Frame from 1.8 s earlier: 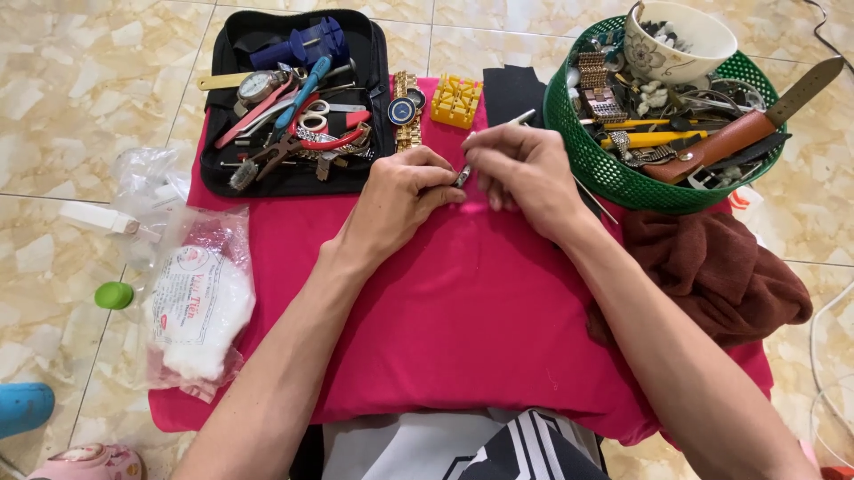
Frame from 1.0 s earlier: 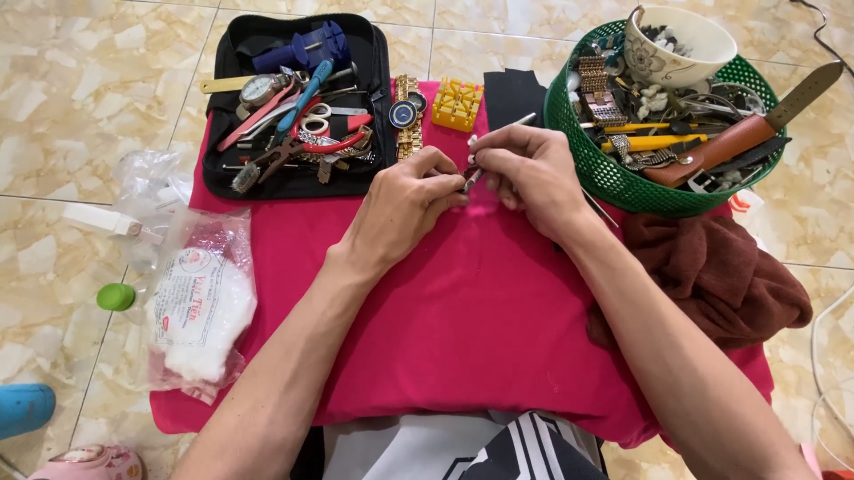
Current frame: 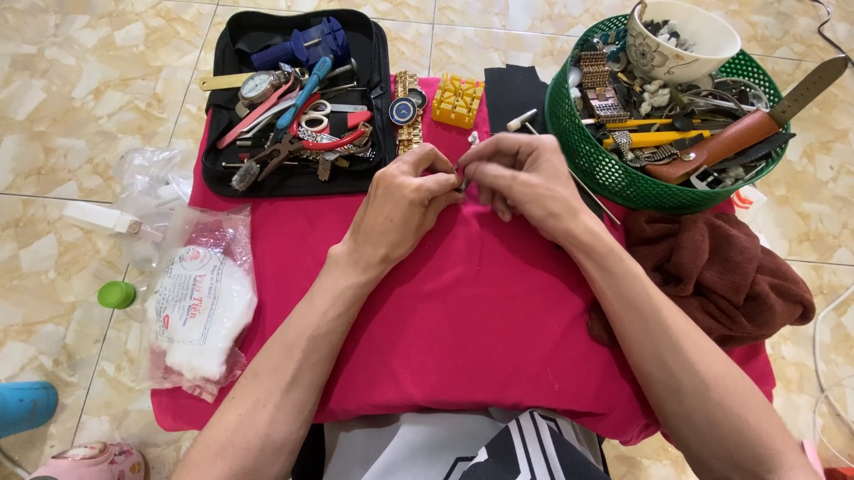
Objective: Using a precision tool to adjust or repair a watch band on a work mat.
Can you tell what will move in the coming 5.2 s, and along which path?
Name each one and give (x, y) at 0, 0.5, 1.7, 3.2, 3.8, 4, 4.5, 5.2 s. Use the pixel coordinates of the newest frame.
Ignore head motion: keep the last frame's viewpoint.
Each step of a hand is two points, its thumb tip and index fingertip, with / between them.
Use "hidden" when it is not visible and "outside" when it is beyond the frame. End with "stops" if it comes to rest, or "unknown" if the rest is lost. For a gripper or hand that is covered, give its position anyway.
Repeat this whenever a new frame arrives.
right hand: (473, 167)/(462, 166) (478, 167)/(467, 161) (480, 155)/(471, 151) (482, 148)/(476, 146) (479, 149)/(470, 145) (480, 150)/(472, 145) (478, 151)/(467, 149) (475, 160)/(465, 156)

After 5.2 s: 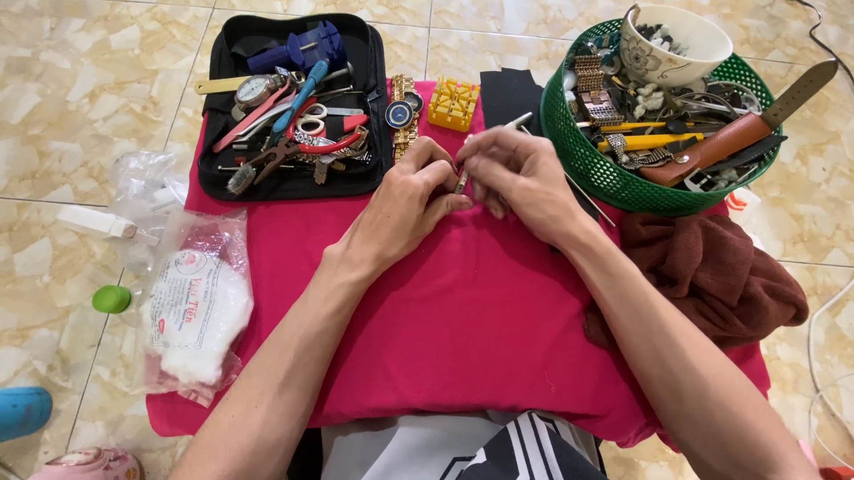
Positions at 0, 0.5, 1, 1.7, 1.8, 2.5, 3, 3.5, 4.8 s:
right hand: (472, 162)/(462, 158) (475, 155)/(467, 151) (471, 159)/(460, 156) (476, 158)/(463, 155) (470, 172)/(460, 167) (469, 173)/(458, 170) (467, 177)/(456, 174) (471, 167)/(460, 162) (464, 176)/(453, 173)

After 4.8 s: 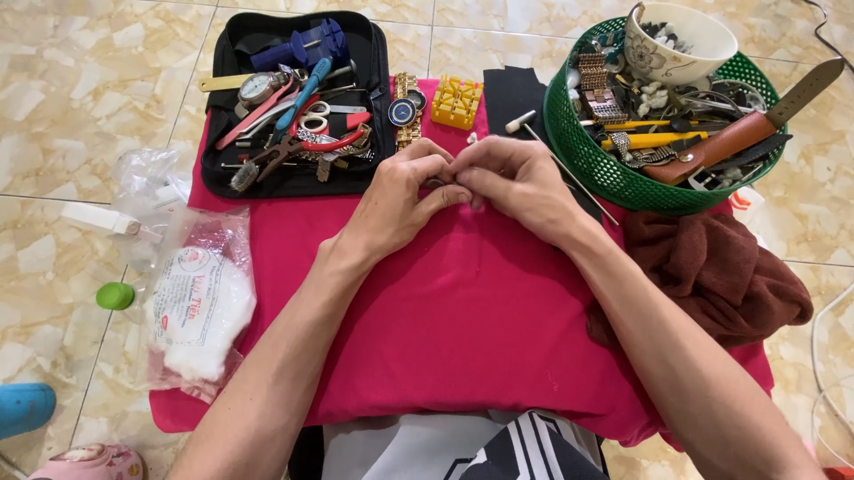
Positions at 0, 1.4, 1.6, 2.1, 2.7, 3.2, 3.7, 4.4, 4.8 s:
right hand: (464, 174)/(453, 171) (472, 155)/(460, 147) (469, 165)/(457, 157) (469, 162)/(457, 155) (473, 161)/(463, 152) (465, 172)/(455, 167) (472, 158)/(461, 151) (475, 148)/(466, 144) (474, 157)/(461, 149)

